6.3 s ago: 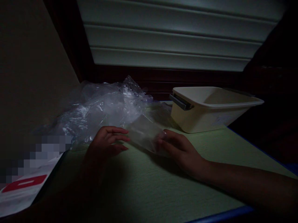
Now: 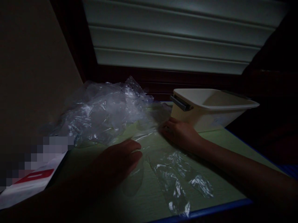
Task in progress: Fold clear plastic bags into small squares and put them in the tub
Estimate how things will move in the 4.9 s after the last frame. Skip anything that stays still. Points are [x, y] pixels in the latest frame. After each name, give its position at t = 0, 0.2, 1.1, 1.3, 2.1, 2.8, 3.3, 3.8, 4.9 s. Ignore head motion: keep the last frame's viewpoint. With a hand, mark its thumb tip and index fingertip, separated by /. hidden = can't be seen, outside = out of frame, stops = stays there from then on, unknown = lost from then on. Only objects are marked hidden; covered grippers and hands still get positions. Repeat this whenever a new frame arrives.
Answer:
clear disposable plastic glove: [161, 156] [161, 156] [156, 154] [156, 154] [156, 154] [162, 155] [156, 153] [158, 155] [148, 153]
left hand: [132, 156]/[138, 163] [135, 158]/[145, 151] [136, 170]/[144, 149] [137, 169]/[144, 150] [136, 163]/[141, 142] [139, 164]/[137, 142] [138, 164]/[136, 142] [137, 160]/[137, 140] [118, 167]/[133, 164]
right hand: [163, 131]/[163, 130] [164, 129]/[163, 128] [156, 158]/[155, 135] [154, 155]/[152, 135] [151, 163]/[144, 147] [193, 157]/[184, 138] [159, 165]/[159, 142] [191, 158]/[182, 147] [151, 168]/[151, 172]

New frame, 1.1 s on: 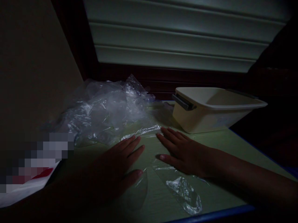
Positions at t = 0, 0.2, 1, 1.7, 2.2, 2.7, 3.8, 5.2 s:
clear disposable plastic glove: [157, 155] [157, 155] [157, 155] [163, 156] [157, 153] [159, 156] [149, 154] [156, 158]
left hand: [136, 171]/[145, 149] [137, 170]/[144, 150] [136, 164]/[141, 142] [139, 165]/[138, 142] [139, 165]/[137, 142] [137, 160]/[138, 140] [117, 167]/[133, 165] [135, 159]/[130, 160]
right hand: [157, 159]/[156, 135] [155, 156]/[153, 135] [152, 164]/[145, 147] [196, 159]/[186, 138] [160, 166]/[160, 142] [194, 160]/[184, 148] [152, 169]/[151, 174] [150, 151]/[145, 139]

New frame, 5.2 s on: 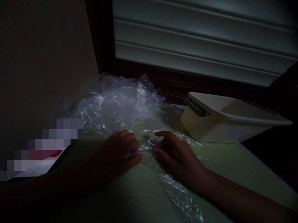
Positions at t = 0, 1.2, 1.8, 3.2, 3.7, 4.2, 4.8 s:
clear disposable plastic glove: [161, 158] [164, 160] [165, 160] [169, 165] stops
left hand: [138, 155]/[134, 156] [146, 175]/[140, 172] [142, 170]/[141, 168] [148, 173]/[153, 183] [149, 170]/[149, 180] [148, 173]/[147, 185] [150, 172]/[147, 181]
right hand: [156, 150]/[153, 137] [162, 164]/[146, 154] [160, 162]/[148, 159] [164, 179]/[163, 186] [163, 180]/[160, 185] [174, 178]/[158, 177] [177, 198]/[159, 177]

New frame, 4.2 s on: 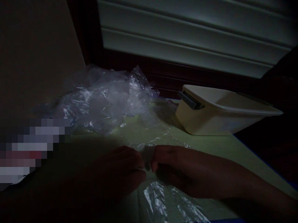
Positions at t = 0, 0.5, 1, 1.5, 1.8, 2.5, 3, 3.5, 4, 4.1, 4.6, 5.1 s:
clear disposable plastic glove: [160, 163] [160, 164] [160, 163] [162, 165] [162, 166] [162, 166] [162, 166] [162, 166] [163, 166] [163, 166] [164, 168] [163, 169]
right hand: [167, 175]/[150, 176] [170, 196]/[152, 176] [153, 183]/[155, 182] [156, 171]/[151, 168] [156, 164]/[150, 154] [160, 162]/[148, 155] [158, 154]/[153, 158] [156, 161]/[153, 161] [157, 166]/[152, 158] stops

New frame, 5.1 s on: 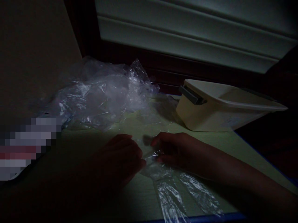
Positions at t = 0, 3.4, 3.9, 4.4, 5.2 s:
clear disposable plastic glove: [162, 165] [165, 155] [165, 157] [164, 159] [162, 155]
left hand: [139, 162]/[141, 174] [151, 182]/[148, 177] unknown

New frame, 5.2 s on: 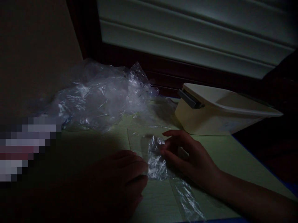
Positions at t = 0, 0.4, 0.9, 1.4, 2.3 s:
right hand: [163, 152]/[161, 139] [160, 153]/[153, 154] [162, 171]/[153, 170] [163, 168]/[151, 164] [167, 167]/[150, 164]

